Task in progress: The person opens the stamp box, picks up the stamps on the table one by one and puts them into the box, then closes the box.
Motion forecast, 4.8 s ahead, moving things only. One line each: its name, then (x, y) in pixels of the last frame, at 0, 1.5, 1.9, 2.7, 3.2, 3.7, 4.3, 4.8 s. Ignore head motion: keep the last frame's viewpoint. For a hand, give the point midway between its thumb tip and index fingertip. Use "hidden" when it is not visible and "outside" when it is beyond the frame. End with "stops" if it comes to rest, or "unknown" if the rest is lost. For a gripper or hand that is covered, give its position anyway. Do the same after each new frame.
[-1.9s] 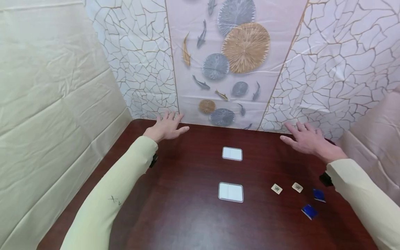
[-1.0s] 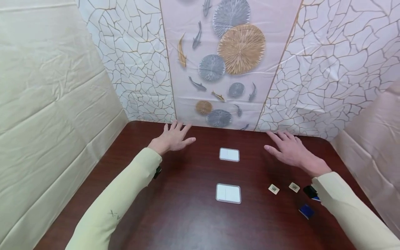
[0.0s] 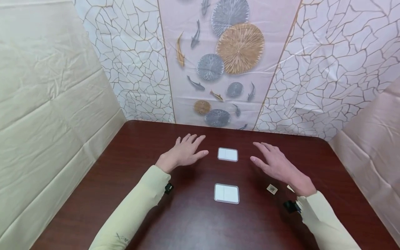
left hand: (210, 143) (222, 173) (223, 182) (221, 191) stops
right hand: (256, 150) (236, 177) (234, 185) (230, 192) stops

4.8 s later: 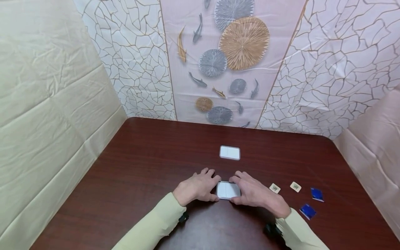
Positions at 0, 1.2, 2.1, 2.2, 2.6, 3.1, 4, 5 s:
right hand: (233, 191) (237, 188) (238, 181) (238, 179) (239, 175) (237, 172) stops

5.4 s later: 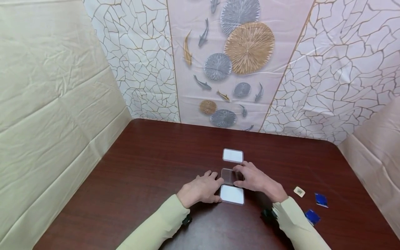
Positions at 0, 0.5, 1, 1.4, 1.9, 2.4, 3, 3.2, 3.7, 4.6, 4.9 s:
left hand: (225, 192) (226, 191) (226, 191) (225, 186) (224, 171) (226, 160) (227, 156) (227, 155) stops
right hand: (237, 176) (240, 176) (246, 173) (246, 169) (243, 162) (242, 157) (239, 153) (238, 154) (237, 154) stops

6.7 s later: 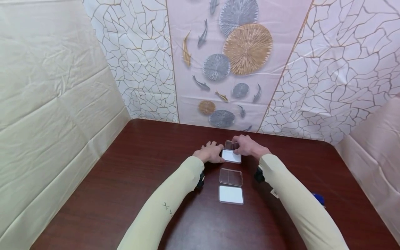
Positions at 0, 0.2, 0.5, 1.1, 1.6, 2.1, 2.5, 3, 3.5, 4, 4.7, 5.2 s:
right hand: (237, 147) (237, 146) (236, 144) (234, 144) (234, 144) (234, 145) (236, 145) (239, 146) (242, 147) (246, 152) (255, 161) (263, 169)

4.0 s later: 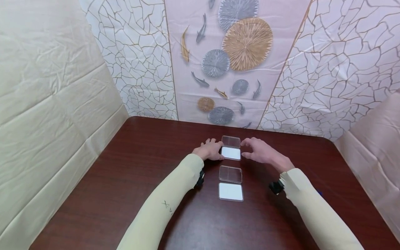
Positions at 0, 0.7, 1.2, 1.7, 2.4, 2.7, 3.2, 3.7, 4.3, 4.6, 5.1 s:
right hand: (246, 149) (255, 159) (262, 166) (269, 173) (277, 186) (278, 186) (278, 187) (276, 186) (278, 187) (277, 186) (275, 184)

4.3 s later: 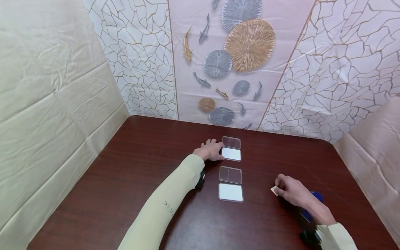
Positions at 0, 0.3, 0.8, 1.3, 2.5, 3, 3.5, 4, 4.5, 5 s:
small cream stamp with dark print: (276, 190) (275, 190) (273, 189) (268, 181) (256, 165) (251, 161) (243, 156) (235, 152) (230, 152) (227, 151)
right hand: (278, 188) (277, 187) (276, 185) (270, 178) (258, 162) (253, 158) (246, 153) (239, 151) (233, 151) (230, 150)

